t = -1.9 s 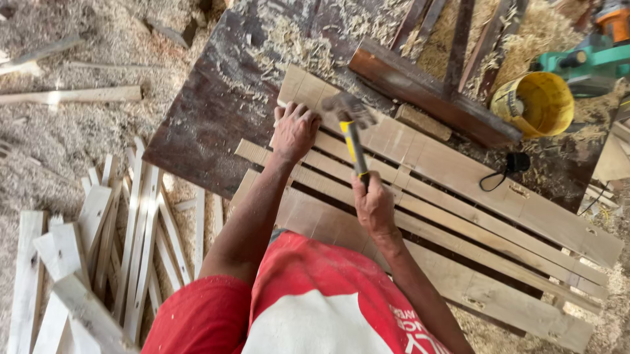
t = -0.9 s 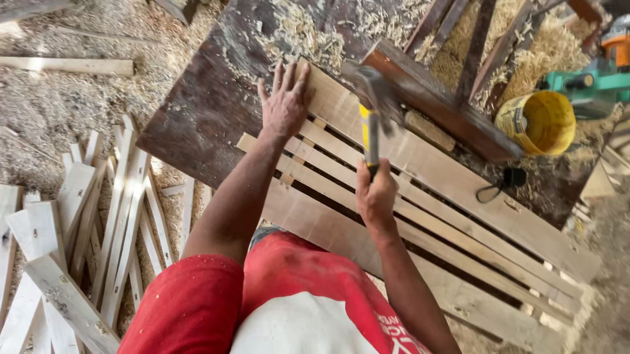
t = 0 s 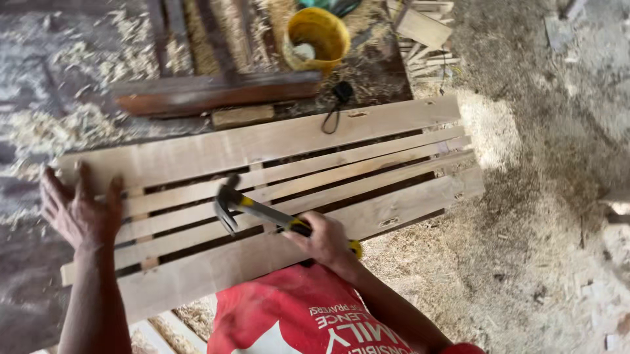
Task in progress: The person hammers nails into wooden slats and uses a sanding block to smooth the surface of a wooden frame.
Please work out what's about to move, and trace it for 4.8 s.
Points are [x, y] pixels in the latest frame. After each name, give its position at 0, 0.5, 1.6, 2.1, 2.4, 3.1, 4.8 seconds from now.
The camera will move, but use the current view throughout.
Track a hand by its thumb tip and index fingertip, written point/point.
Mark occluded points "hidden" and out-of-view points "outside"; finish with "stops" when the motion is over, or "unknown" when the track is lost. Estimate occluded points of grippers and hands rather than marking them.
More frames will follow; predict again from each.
claw hammer with yellow and black handle: [268, 212] [375, 195] [377, 189] [375, 186] [376, 179] [292, 222] [268, 118]
small wooden block: [242, 116] [242, 116] [306, 94] outside outside outside [153, 205]
left hand: [115, 177]/[80, 161] [227, 180]/[188, 165] [267, 80]/[255, 79] outside outside outside [166, 184]/[150, 182]
right hand: [287, 232]/[302, 223] [387, 206]/[395, 192] [386, 198]/[392, 181] [383, 195]/[387, 182] [386, 190]/[396, 174] [302, 247]/[310, 241] [260, 86]/[255, 95]

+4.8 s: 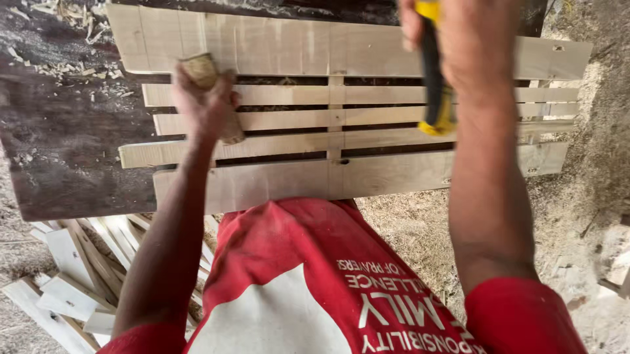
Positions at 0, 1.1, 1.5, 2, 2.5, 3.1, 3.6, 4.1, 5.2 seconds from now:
claw hammer with yellow and black handle: [429, 25] [627, 151] [561, 161] [530, 188] [530, 185] [575, 169] outside outside outside
small wooden block: [212, 96] [452, 87] [431, 88] [402, 97] [403, 97] [488, 108] [520, 94] [519, 97] [474, 123]
slatted wooden frame: [354, 113] [354, 113] [374, 107] [402, 116] [434, 122] [547, 122] stops
left hand: [226, 72]/[206, 65] [471, 73]/[456, 60] [450, 72]/[436, 61] [416, 83]/[406, 70] [420, 80]/[410, 71] [514, 91]/[487, 77] [529, 95]/[522, 86] [529, 97]/[521, 87] [483, 105]/[472, 105]
right hand: outside [606, 140]/[607, 144] [547, 150]/[552, 153] [517, 179]/[517, 186] [522, 175]/[522, 179] [559, 171]/[563, 172] outside outside/[623, 40] outside

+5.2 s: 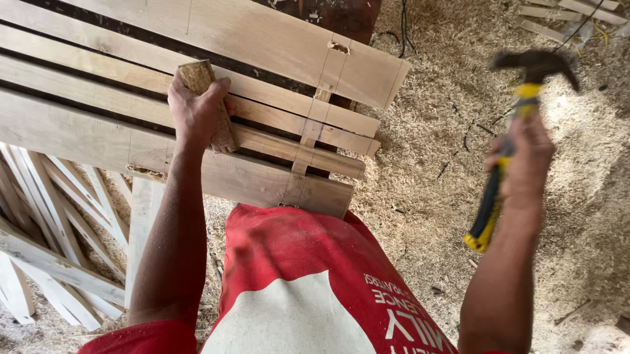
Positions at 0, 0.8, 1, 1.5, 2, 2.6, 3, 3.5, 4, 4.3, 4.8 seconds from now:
claw hammer with yellow and black handle: [517, 128] [612, 118] [483, 115] [450, 146] [406, 212] [402, 194] [400, 192] [402, 200] [428, 152] [437, 122] [429, 138]
small wooden block: [209, 103] [210, 100] [211, 102] [212, 102] [211, 103] [211, 107] [214, 111] [241, 94] [320, 47] [322, 62] [311, 59]
left hand: [224, 81]/[209, 77] [223, 80]/[213, 74] [222, 81]/[213, 74] [224, 82]/[216, 74] [222, 83]/[215, 76] [222, 89]/[214, 81] [223, 90]/[216, 84] [259, 67]/[251, 55] [335, 54]/[329, 40] [336, 63]/[329, 48] [328, 55]/[321, 45]
right hand: [513, 116]/[510, 102] outside [475, 131]/[475, 127] [443, 148]/[442, 124] [394, 218]/[404, 202] [393, 201]/[419, 202] [391, 198]/[414, 201] [404, 218]/[403, 208] [416, 164]/[417, 158] [414, 127]/[440, 89] [403, 156]/[416, 135]

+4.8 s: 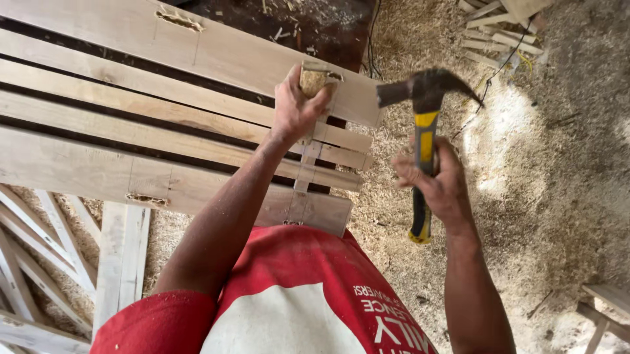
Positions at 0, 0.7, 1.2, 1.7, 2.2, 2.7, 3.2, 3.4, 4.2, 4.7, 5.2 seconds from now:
claw hammer with yellow and black handle: [424, 148] [403, 164] [382, 196] [437, 111] [447, 59] [410, 191] [434, 320] [433, 312] [380, 177] [381, 102] [384, 115]
small wooden block: [313, 87] [175, 270] [196, 309] [241, 268] [342, 172] [324, 149] [336, 166] [337, 167] [326, 220] [351, 149] [334, 170]
left hand: [329, 83]/[321, 75] [170, 256]/[149, 252] [198, 305]/[193, 297] [236, 269]/[226, 248] [342, 172]/[318, 186] [319, 161]/[307, 177] [339, 162]/[326, 178] [340, 161]/[329, 179] [331, 221]/[320, 225] [385, 146]/[385, 146] [366, 167]/[325, 154]
right hand: [405, 164]/[412, 147] [386, 173]/[391, 171] [369, 202]/[370, 205] [428, 120]/[426, 114] [453, 80]/[444, 72] [420, 183]/[404, 207] [446, 273]/[439, 323] [448, 263]/[441, 310] [404, 153]/[376, 172] [400, 136]/[385, 126] [390, 116]/[386, 135]

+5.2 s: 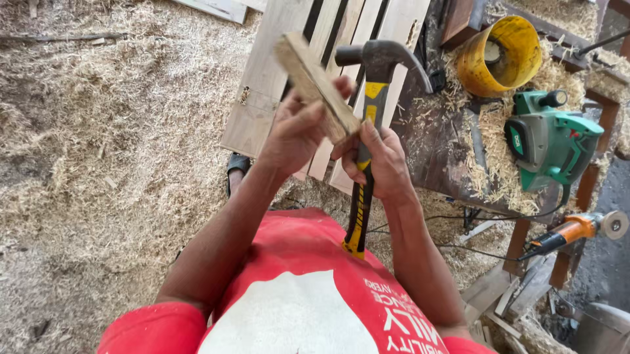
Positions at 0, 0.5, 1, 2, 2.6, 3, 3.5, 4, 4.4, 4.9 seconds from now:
claw hammer with yellow and black handle: [370, 123] [350, 91] [295, 103] [407, 214] [347, 226] [442, 292] [415, 224] [378, 187] [424, 243] [418, 220]
small wooden block: [318, 87] [291, 127] [285, 135] [235, 45] [367, 138] [369, 139] [361, 144] [357, 142] [360, 143] [360, 134]
left hand: [321, 113]/[329, 87] [311, 137]/[299, 127] [313, 145]/[297, 134] [252, 55]/[236, 21] [354, 149]/[379, 137] [355, 145]/[372, 134] [345, 145]/[363, 139] [342, 147]/[361, 137] [344, 147]/[362, 139] [344, 136]/[362, 128]
right hand: [371, 124]/[348, 135] [340, 113]/[343, 87] [267, 120]/[244, 96] [409, 203]/[405, 202] [351, 222]/[369, 220] [471, 265]/[505, 279] [407, 207]/[426, 212] [369, 196]/[400, 185] [401, 204]/[439, 197] [398, 221]/[448, 217]

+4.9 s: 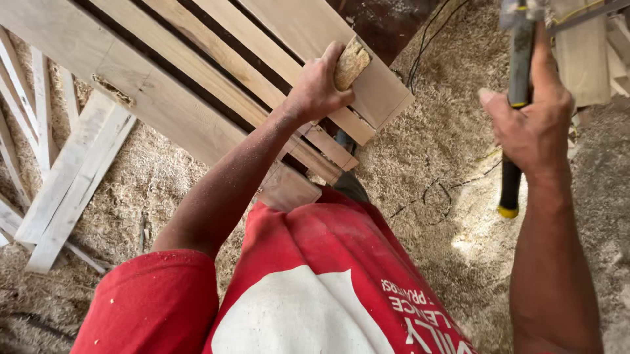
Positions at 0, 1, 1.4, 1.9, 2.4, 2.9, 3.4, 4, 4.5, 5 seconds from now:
claw hammer with yellow and black handle: [520, 79] [388, 107] [537, 127] [547, 79] [561, 76] [517, 19] [498, 81] [442, 143] [479, 137] [445, 80]
small wooden block: [349, 67] [330, 92] [331, 84] [330, 30] [375, 45] [372, 44] [328, 12] [177, 195] [317, 53] [353, 77]
left hand: [344, 90]/[344, 61] [337, 109]/[341, 94] [340, 100]/[340, 79] [360, 28]/[345, 4] [380, 62]/[376, 49] [381, 61]/[377, 49] [353, 17]/[340, 1] [166, 173]/[161, 171] [346, 61]/[329, 39] [361, 90]/[364, 74]
right hand: [498, 100]/[553, 38] [403, 123]/[407, 70] [562, 36]/[576, 39] [506, 98]/[580, 28] outside/[593, 10] [483, 38]/outside [470, 108]/[505, 38] [439, 163]/[434, 125] [497, 151]/[478, 118] [433, 78]/[428, 55]

